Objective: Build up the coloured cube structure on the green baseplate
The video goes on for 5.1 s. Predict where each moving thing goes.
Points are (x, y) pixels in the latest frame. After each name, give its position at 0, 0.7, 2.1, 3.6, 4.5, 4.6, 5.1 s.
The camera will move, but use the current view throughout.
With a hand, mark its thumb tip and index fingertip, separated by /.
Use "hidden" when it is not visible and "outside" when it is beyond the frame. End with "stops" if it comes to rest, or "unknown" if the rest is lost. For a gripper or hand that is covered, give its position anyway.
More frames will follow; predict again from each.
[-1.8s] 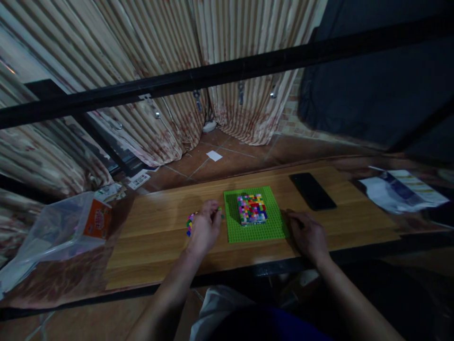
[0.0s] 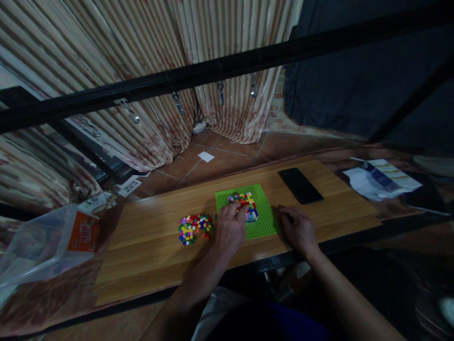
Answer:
left hand: (244, 216)/(248, 206) (247, 215)/(250, 206) (176, 237)/(179, 226) (185, 230)/(189, 222) (191, 231)/(192, 223) (190, 231)/(193, 223) (188, 230)/(192, 228)

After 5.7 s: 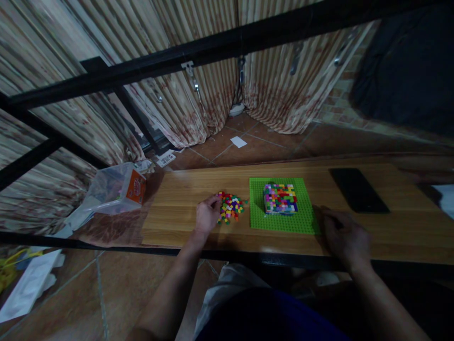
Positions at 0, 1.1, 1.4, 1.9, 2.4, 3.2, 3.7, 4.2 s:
small purple brick: hidden (253, 199) (284, 200) hidden hidden hidden hidden hidden
left hand: (219, 202)/(223, 202) (254, 199)/(253, 198) (281, 201)/(285, 201) (287, 197)/(289, 200) (286, 197)/(286, 199) (271, 199)/(277, 197) (217, 219)/(221, 214) (214, 224)/(217, 211)

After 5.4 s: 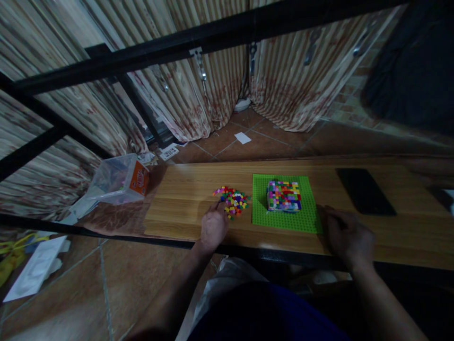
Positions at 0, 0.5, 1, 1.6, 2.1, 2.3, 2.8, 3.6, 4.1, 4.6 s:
small red brick: hidden hidden hidden hidden hidden hidden (233, 191) (283, 192) (286, 190) hidden
left hand: (224, 213)/(230, 207) (216, 208)/(220, 206) (214, 200)/(219, 197) (215, 199)/(220, 194) (216, 197)/(221, 193) (217, 195)/(220, 192) (233, 193)/(234, 191) (280, 192)/(283, 195) (285, 192)/(287, 196) (286, 192)/(286, 194)

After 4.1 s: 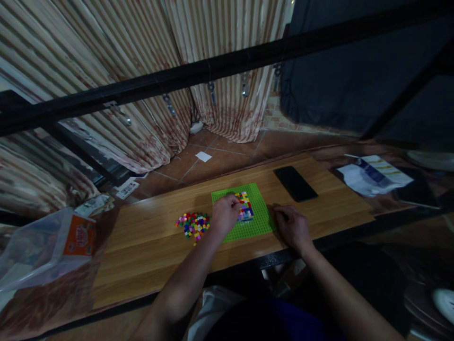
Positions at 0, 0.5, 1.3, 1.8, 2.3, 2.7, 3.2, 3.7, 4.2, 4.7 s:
left hand: (239, 204)/(242, 207) (240, 204)/(241, 206) (186, 240)/(188, 239) (196, 240)/(194, 237) (200, 237)/(200, 234) (195, 239)/(200, 234) (194, 241)/(201, 234) (196, 242)/(203, 235) (194, 240)/(198, 235) (194, 239)/(198, 234)

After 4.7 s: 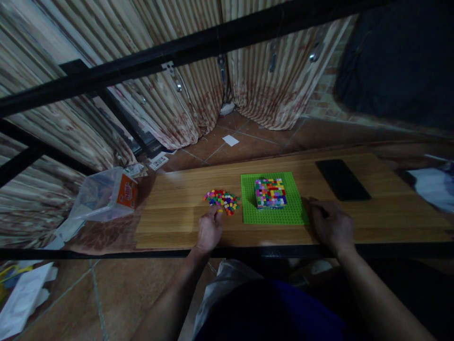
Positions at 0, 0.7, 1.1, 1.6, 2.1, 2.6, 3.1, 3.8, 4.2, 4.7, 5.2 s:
small yellow brick: (221, 211) (221, 205) (246, 197) (264, 189) (266, 188) hidden hidden hidden hidden hidden hidden
left hand: (219, 213)/(223, 210) (222, 208)/(224, 205) (245, 200)/(247, 195) (261, 192)/(266, 189) (263, 190)/(267, 185) (264, 190)/(267, 191) (266, 194)/(269, 192) (240, 204)/(245, 196) (218, 207)/(218, 203) (213, 207)/(218, 204) (220, 205)/(224, 200)

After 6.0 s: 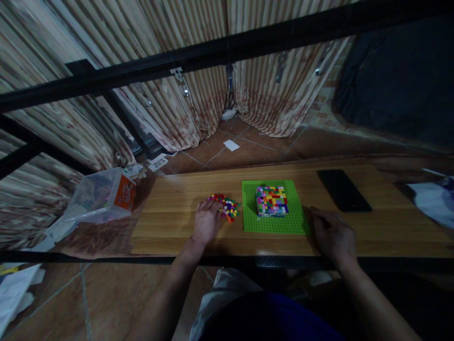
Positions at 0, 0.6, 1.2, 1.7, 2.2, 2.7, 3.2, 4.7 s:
small yellow brick: hidden hidden (222, 201) (255, 203) (271, 197) (271, 199) hidden hidden
left hand: (221, 212)/(224, 210) (219, 207)/(226, 205) (219, 205)/(224, 202) (253, 205)/(256, 202) (270, 203)/(271, 202) (271, 204)/(271, 201) (268, 207)/(274, 200) (218, 203)/(214, 201)

